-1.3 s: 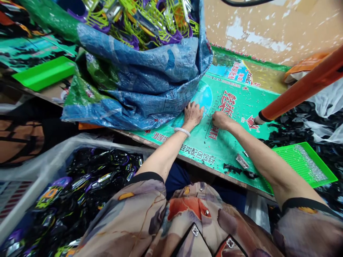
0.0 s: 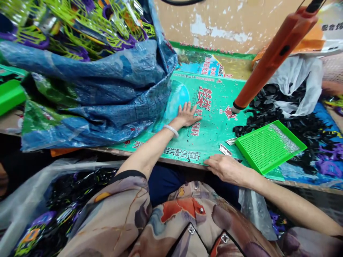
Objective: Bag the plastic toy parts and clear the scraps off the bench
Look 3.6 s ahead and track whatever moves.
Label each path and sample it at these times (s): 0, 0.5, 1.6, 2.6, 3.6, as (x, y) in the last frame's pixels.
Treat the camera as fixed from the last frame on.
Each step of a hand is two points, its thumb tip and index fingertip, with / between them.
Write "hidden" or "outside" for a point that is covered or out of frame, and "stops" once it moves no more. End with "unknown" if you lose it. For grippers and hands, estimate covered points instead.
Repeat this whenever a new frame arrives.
left hand: (202, 118)/(196, 106) (216, 126)/(217, 115) (204, 139)/(204, 132) (208, 119)/(209, 118) (218, 119)/(220, 117)
right hand: (208, 168)/(207, 169) (214, 175)/(209, 173) (230, 156)/(225, 154) (222, 120)/(220, 121) unknown

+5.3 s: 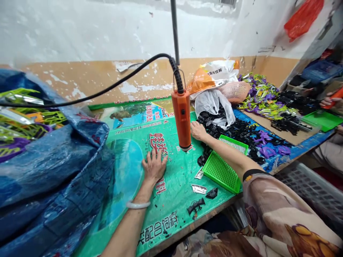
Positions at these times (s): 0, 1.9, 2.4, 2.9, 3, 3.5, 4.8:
left hand: (166, 157)/(161, 150) (169, 157)/(163, 150) (170, 158)/(164, 150) (170, 157)/(165, 149) (170, 157)/(165, 149) (170, 157)/(164, 149) (151, 136)/(142, 132)

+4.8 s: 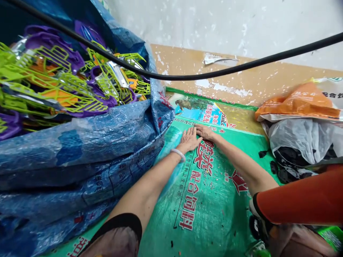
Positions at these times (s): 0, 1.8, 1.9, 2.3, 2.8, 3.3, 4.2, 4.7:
bunch of small metal screws: hidden (218, 175) (213, 176) (211, 179) (210, 175) (220, 182) stops
left hand: (202, 138)/(195, 129) (214, 185)/(211, 166) (215, 190)/(213, 170) (203, 192)/(201, 174) (208, 191)/(203, 172) (209, 190)/(209, 175) (203, 179)/(206, 175) (214, 188)/(215, 191)

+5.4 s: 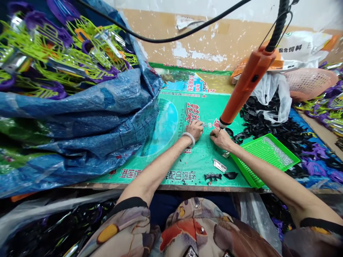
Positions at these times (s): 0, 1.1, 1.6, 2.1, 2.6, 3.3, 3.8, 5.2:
left hand: (201, 131)/(203, 134) (195, 131)/(192, 129) (193, 171)/(191, 168) (187, 212)/(189, 200) (197, 137)/(199, 137) (197, 128)/(201, 127) (198, 128)/(200, 129) (197, 126)/(198, 127)

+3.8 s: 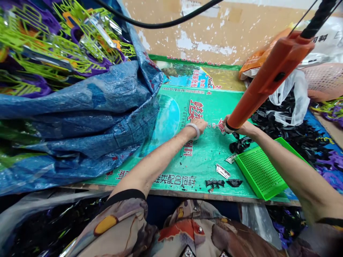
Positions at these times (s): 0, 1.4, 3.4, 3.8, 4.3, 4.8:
bunch of small metal screws: (211, 126) (211, 126) hidden hidden (202, 131) (191, 132)
left hand: (201, 128)/(203, 129) (200, 126)/(201, 127) (183, 121)/(183, 117) (194, 114)/(191, 108) (201, 135)/(203, 130) (187, 128)/(186, 124)
right hand: (222, 126)/(224, 127) (213, 191)/(220, 199) (190, 119)/(191, 113) (193, 143)/(192, 132) (202, 129)/(206, 122) (192, 139)/(193, 129)

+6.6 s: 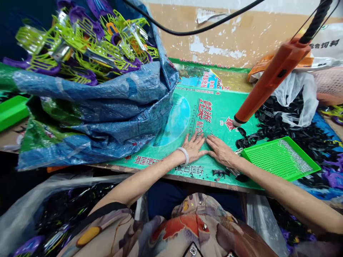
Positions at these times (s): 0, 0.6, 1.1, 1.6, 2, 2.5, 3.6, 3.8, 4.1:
bunch of small metal screws: (206, 138) (208, 136) (207, 139) (204, 136) (204, 140) (221, 138) (273, 153) (270, 160) (270, 160)
left hand: (207, 150)/(205, 138) (209, 138)/(208, 129) (199, 144)/(201, 138) (196, 143)/(196, 141) (195, 143)/(197, 143) (190, 139)/(193, 141) (213, 155)/(212, 146) (208, 152)/(208, 143) (210, 142)/(208, 133)
right hand: (207, 151)/(205, 138) (208, 135)/(207, 127) (209, 149)/(211, 134) (202, 136)/(202, 135) (203, 136)/(205, 138) (219, 126)/(223, 129) (279, 143)/(280, 146) (281, 148)/(279, 151) (279, 150)/(283, 152)

